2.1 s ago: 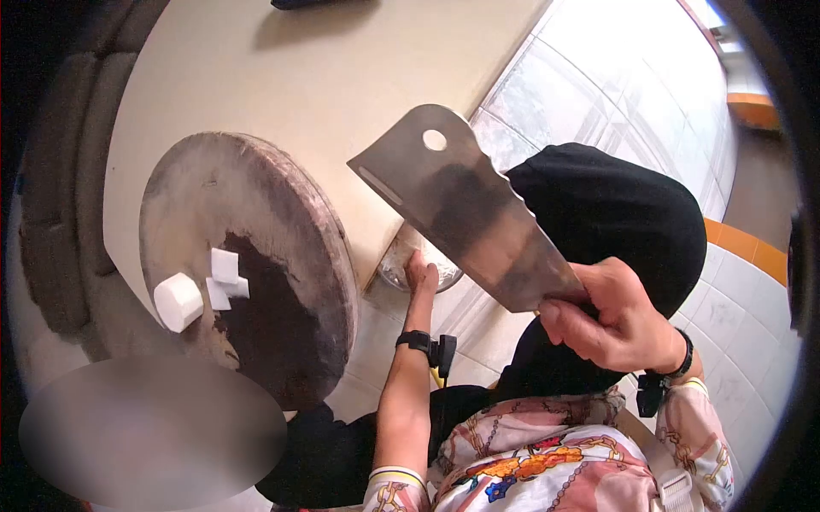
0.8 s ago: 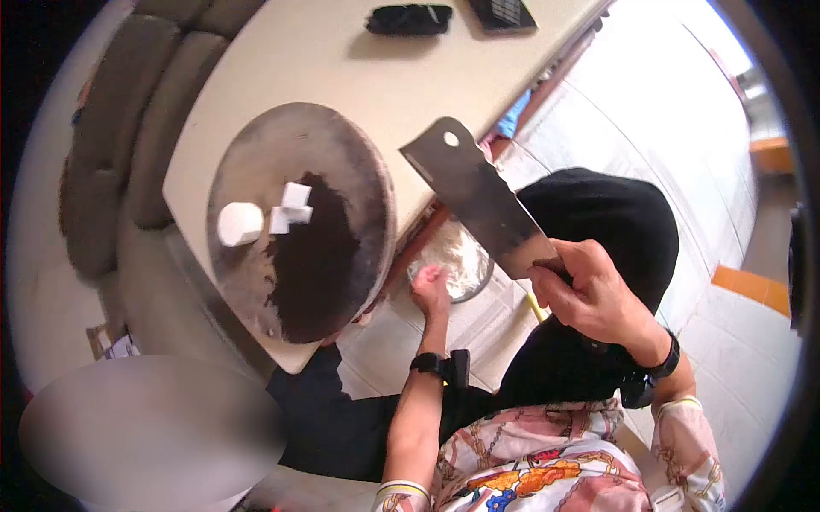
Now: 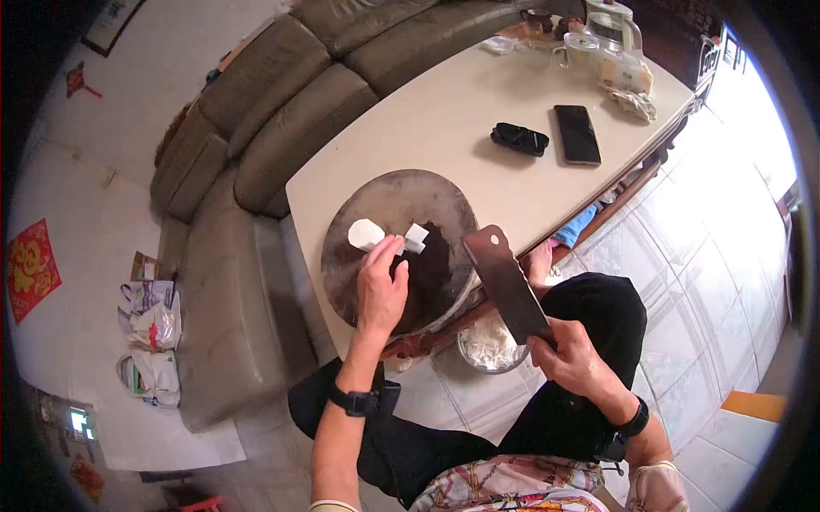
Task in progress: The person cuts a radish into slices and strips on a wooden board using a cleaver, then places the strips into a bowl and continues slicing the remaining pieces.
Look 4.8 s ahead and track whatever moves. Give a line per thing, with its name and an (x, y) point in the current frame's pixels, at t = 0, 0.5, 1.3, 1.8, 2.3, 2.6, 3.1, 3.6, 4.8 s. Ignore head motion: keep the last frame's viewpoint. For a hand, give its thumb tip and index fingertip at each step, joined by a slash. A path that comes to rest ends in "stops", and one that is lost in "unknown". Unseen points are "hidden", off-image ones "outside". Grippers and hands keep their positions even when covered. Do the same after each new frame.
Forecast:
square white radish slice: (397, 247) (398, 269) hidden hidden hidden (395, 290) stops
square white radish slice: (415, 246) (415, 246) (415, 246) (420, 250) (418, 251) (408, 279) stops
square white radish slice: (416, 233) (416, 233) (416, 233) (416, 233) (416, 233) (416, 233) (416, 233) (416, 233) (414, 272)
left hand: (402, 263)/(400, 240) (398, 278)/(398, 249) (421, 255)/(400, 230) (414, 255)/(399, 231) (425, 254)/(404, 229) (413, 282)/(385, 247) (408, 291)/(377, 257) (414, 274)/(386, 242) (419, 278)/(394, 244)

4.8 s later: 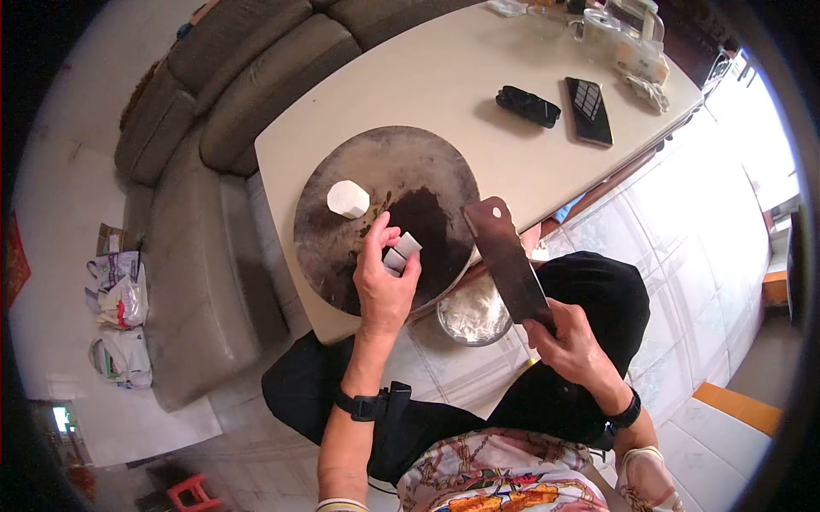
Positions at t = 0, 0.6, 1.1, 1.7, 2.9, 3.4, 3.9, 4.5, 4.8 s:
steel cleaver with black handle: (510, 262) (411, 252) (419, 253) (418, 259) (411, 250) (388, 240) (390, 250) (387, 248) (402, 259)
left hand: (412, 253)/(386, 214) (404, 265)/(408, 252) (406, 263)/(407, 248) (409, 258)/(406, 243) (412, 265)/(409, 242) (410, 268)/(408, 246) stops
right hand: (528, 325)/(535, 329) (471, 307)/(458, 275) (485, 316)/(473, 289) (482, 328)/(475, 306) (468, 307)/(465, 295) (453, 297)/(449, 282) (450, 306)/(448, 295) (451, 304)/(449, 292) (466, 316)/(465, 304)

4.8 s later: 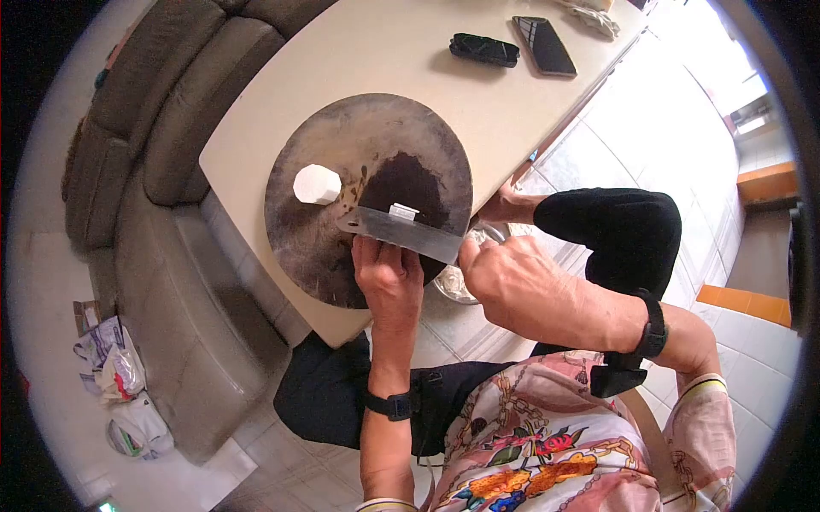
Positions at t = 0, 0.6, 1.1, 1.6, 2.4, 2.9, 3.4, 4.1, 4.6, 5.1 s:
steel cleaver with black handle: (405, 233) (396, 233) (393, 232) (388, 234) (384, 234) (382, 229) (374, 223) (386, 218) (380, 212) (384, 221)
left hand: (405, 244)/(400, 221) (405, 243)/(401, 224) (407, 243)/(401, 226) (406, 247)/(401, 227) (407, 246)/(402, 229) (407, 245)/(401, 233) (406, 244)/(403, 236) (406, 243)/(403, 235) (401, 249)/(384, 235) (401, 245)/(389, 234)
right hand: (490, 275)/(487, 263) (481, 276)/(479, 265) (478, 269)/(474, 259) (475, 272)/(470, 261) (471, 272)/(467, 259) (467, 266)/(462, 254) (462, 251)/(457, 243) (473, 245)/(472, 239) (456, 235)/(461, 233) (465, 243)/(468, 239)

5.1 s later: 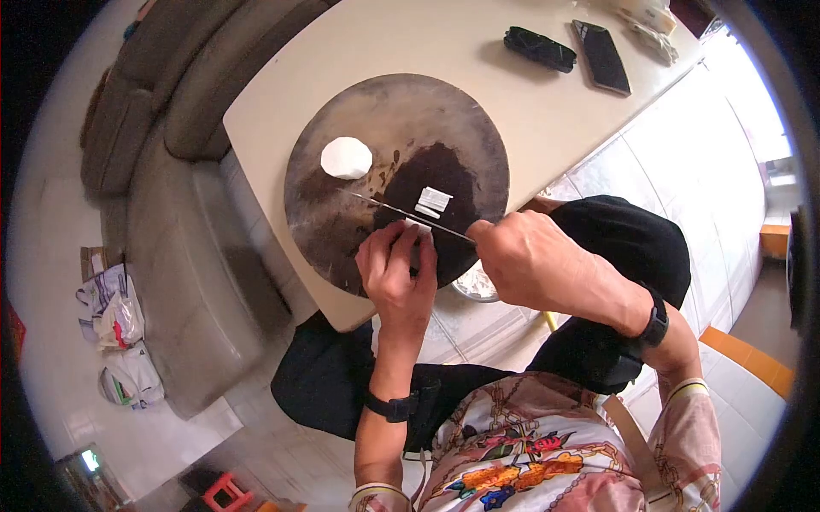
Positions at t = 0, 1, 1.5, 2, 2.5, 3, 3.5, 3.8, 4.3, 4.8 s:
steel cleaver with black handle: (413, 216) (396, 231) (397, 233) (393, 227) (387, 226) (385, 225) (382, 229) (400, 240) (405, 224) (401, 232)
left hand: (425, 241)/(414, 229) (427, 248)/(418, 233) (427, 251)/(420, 240) (429, 254)/(419, 243) (432, 255)/(420, 245) (429, 256)/(419, 246) (428, 260)/(419, 248) (424, 258)/(418, 248) (425, 259)/(414, 247) (412, 257)/(405, 247)
right hand: (493, 255)/(496, 251) (485, 275)/(480, 265) (487, 277)/(482, 266) (478, 270)/(478, 261) (469, 274)/(466, 263) (467, 271)/(465, 263) (470, 273)/(467, 265) (489, 275)/(483, 263) (485, 256)/(485, 251) (486, 265)/(486, 260)

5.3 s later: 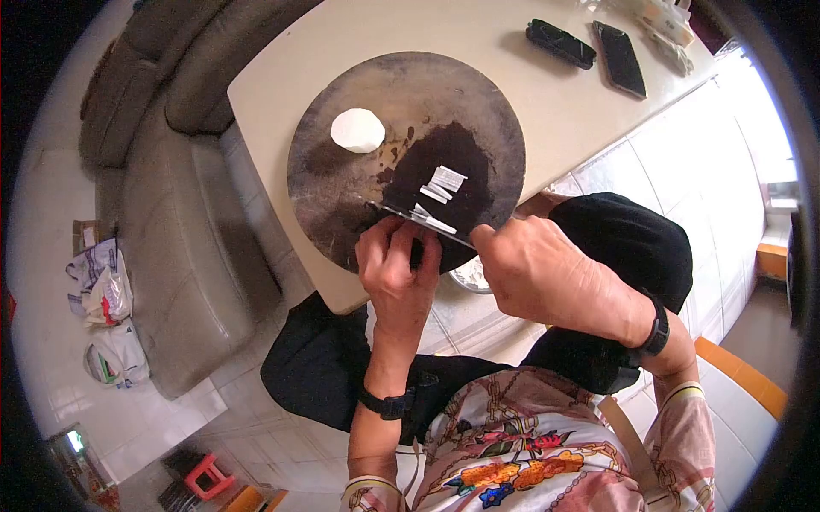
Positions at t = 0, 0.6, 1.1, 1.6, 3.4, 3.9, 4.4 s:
steel cleaver with black handle: (423, 225) (403, 210) (385, 204) hidden hidden hidden hidden
right hand: (499, 263)/(499, 256) (492, 258)/(489, 245) (462, 256)/(464, 244) (427, 262)/(432, 251) unknown

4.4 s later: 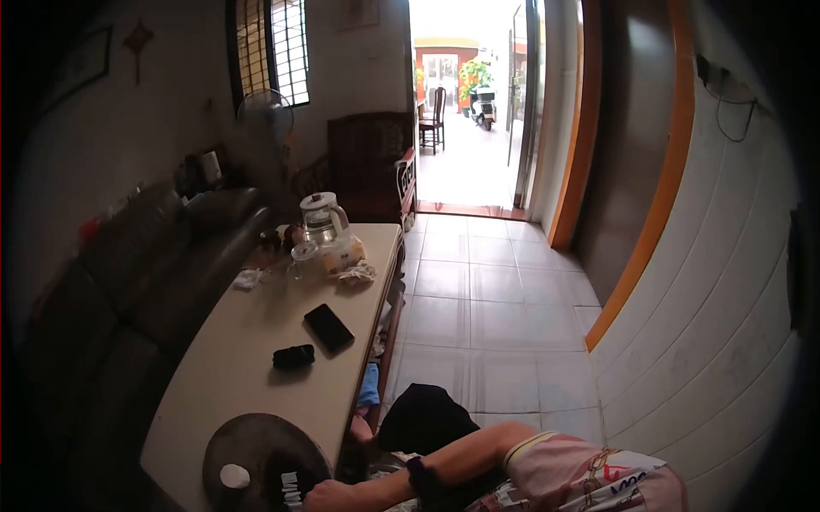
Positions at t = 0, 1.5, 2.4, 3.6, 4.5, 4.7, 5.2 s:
steel cleaver with black handle: hidden hidden (276, 485) (272, 494) (301, 456) (315, 443) (320, 488)

